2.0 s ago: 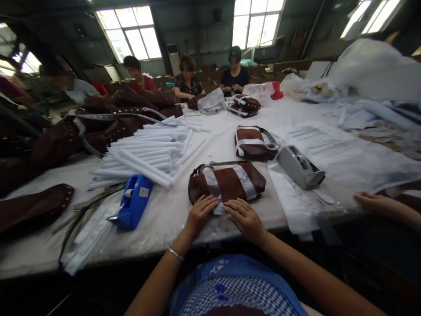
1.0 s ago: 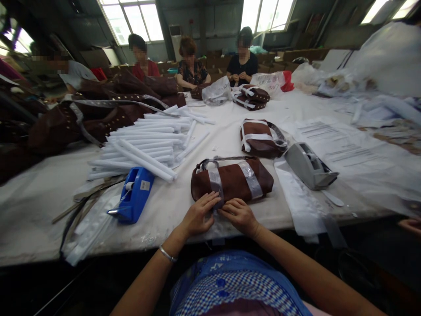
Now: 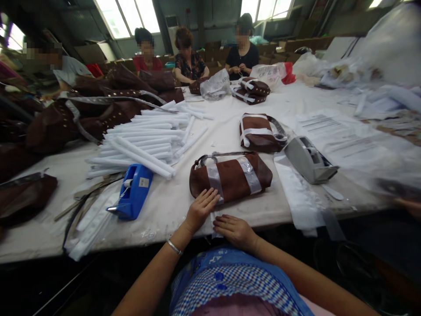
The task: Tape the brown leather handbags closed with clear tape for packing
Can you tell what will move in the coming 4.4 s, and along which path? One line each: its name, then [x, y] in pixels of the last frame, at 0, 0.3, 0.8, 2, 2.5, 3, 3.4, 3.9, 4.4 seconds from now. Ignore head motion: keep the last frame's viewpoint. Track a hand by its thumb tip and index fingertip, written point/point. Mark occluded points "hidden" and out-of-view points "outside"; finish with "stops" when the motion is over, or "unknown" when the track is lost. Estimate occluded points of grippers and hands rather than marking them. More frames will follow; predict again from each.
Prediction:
right hand: [222, 231]/[214, 229] [231, 233]/[223, 231] [229, 206]/[220, 206] [217, 184]/[218, 185] [243, 171]/[243, 166] [321, 156]/[322, 162] [344, 161]/[343, 163] [334, 171]/[336, 176] [332, 167]/[333, 181]

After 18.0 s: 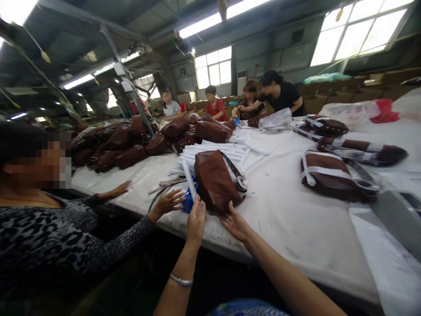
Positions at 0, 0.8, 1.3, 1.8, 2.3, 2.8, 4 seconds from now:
brown leather handbag: [218, 180] [277, 218] [289, 210] [282, 217] [282, 217] [285, 214] [286, 218]
white foam tube: [189, 180] [190, 176] [274, 221] [346, 235] [291, 283] [294, 243] hidden
left hand: [204, 204]/[200, 196] [199, 195]/[194, 183] [268, 236]/[254, 207] [259, 220]/[274, 208] [266, 225]/[286, 217] [280, 236]/[293, 225] [274, 237]/[290, 236]
right hand: [231, 202]/[224, 206] [321, 233]/[322, 230] [279, 253]/[276, 232] [354, 274]/[343, 261] [345, 301]/[331, 281] [310, 250]/[299, 241] [326, 255]/[316, 241]

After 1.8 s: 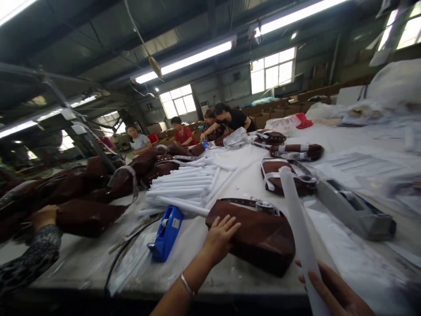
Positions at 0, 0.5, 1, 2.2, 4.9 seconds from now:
brown leather handbag: [251, 233] [252, 231] [253, 229] [255, 233] [243, 223]
white foam tube: [300, 233] [273, 312] [268, 257] hidden [266, 231]
left hand: [233, 243]/[242, 225] [241, 246]/[255, 230] [254, 254]/[262, 237] [251, 258]/[263, 251] [243, 244]/[241, 226]
right hand: [314, 274]/[308, 261] [319, 308]/[303, 290] [281, 260]/[272, 253] [293, 260]/[282, 248] [261, 250]/[255, 237]

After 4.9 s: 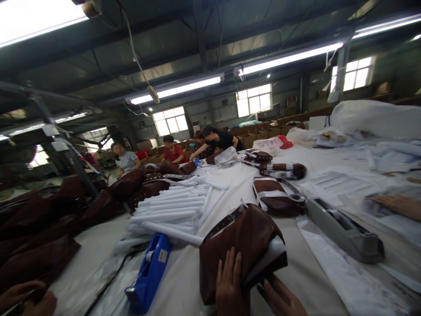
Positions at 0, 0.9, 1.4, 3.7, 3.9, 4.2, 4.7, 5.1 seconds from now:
brown leather handbag: [240, 252] [230, 266] [243, 278] hidden [231, 272] [234, 280] [236, 273] [230, 278]
white foam tube: [265, 261] [256, 313] outside hidden [292, 284] [288, 289] [270, 291] [272, 300]
left hand: [242, 279]/[238, 256] [229, 284]/[228, 278] [255, 304]/[259, 300] unknown
right hand: [263, 287]/[254, 269] [273, 305]/[265, 310] [295, 288]/[303, 291] unknown

